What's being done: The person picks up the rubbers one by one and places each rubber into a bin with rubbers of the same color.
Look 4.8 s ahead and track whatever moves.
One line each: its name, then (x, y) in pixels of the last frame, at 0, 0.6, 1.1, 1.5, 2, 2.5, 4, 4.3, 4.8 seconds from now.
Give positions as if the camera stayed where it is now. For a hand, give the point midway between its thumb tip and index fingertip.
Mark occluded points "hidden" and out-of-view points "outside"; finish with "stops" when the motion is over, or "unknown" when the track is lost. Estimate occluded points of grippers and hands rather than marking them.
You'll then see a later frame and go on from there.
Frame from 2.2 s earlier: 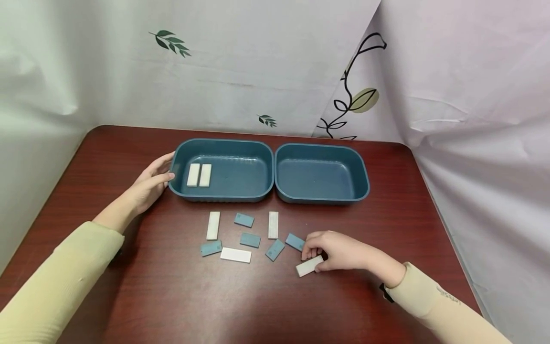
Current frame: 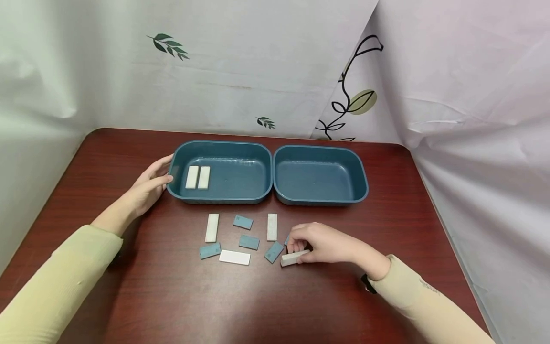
white rectangular eraser: (295, 258) (276, 249) (261, 239) (248, 227) (236, 209) (231, 184) (222, 167) (221, 170) (222, 173)
right hand: (291, 261) (271, 252) (256, 241) (245, 228) (232, 208) (228, 183) (217, 165) (216, 167) (217, 170)

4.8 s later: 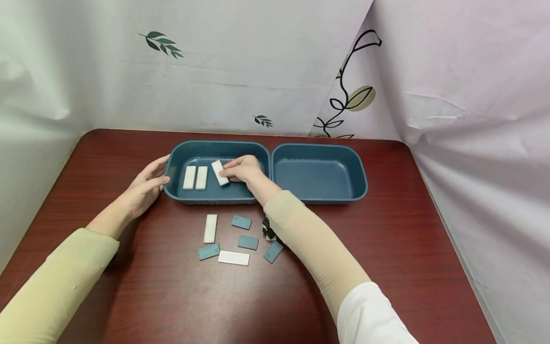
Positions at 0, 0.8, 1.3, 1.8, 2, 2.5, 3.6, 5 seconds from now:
right hand: (215, 170) (216, 177) (216, 178) (213, 179) (213, 179) (212, 179) (212, 178) (224, 183)

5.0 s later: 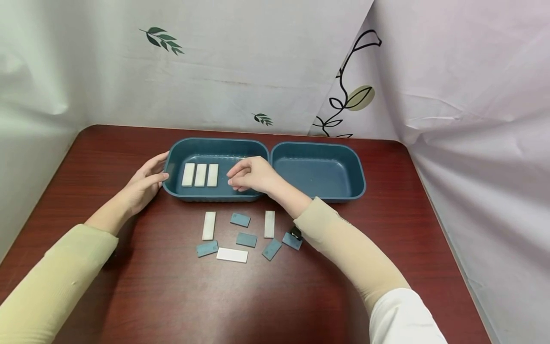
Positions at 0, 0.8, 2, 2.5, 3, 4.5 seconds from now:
right hand: (223, 180) (244, 196) (264, 222) stops

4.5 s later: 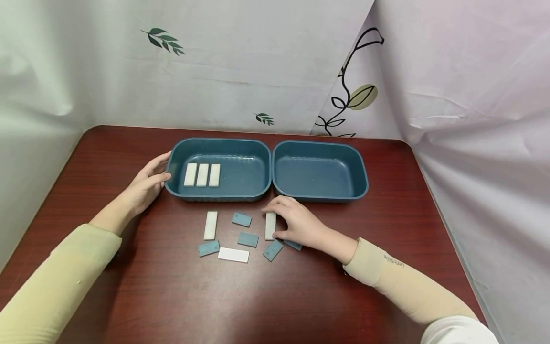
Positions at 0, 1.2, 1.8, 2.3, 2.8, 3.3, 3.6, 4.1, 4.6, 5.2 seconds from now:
white rectangular eraser: (270, 226) (265, 229) (255, 215) (245, 198) (236, 184) (233, 175) (232, 172) (232, 169) (229, 170) (227, 173)
right hand: (263, 225) (259, 223) (247, 206) (238, 188) (230, 173) (226, 164) (223, 161) (225, 157) (221, 158) (219, 161)

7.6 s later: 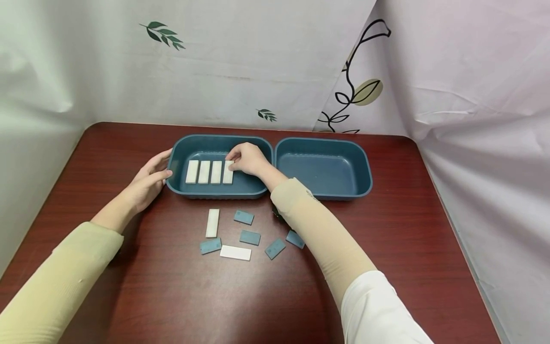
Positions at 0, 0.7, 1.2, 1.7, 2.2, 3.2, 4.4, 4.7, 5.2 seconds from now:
right hand: (221, 163) (221, 164) (221, 165) (221, 162) (218, 158) (209, 182) (217, 226) (217, 234) (221, 244)

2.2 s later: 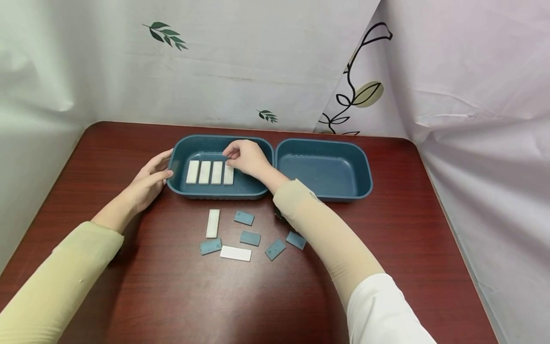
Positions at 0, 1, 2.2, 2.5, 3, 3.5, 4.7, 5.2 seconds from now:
right hand: (219, 158) (210, 182) (217, 226) (218, 234) (221, 244) (221, 251) (222, 259) (223, 261)

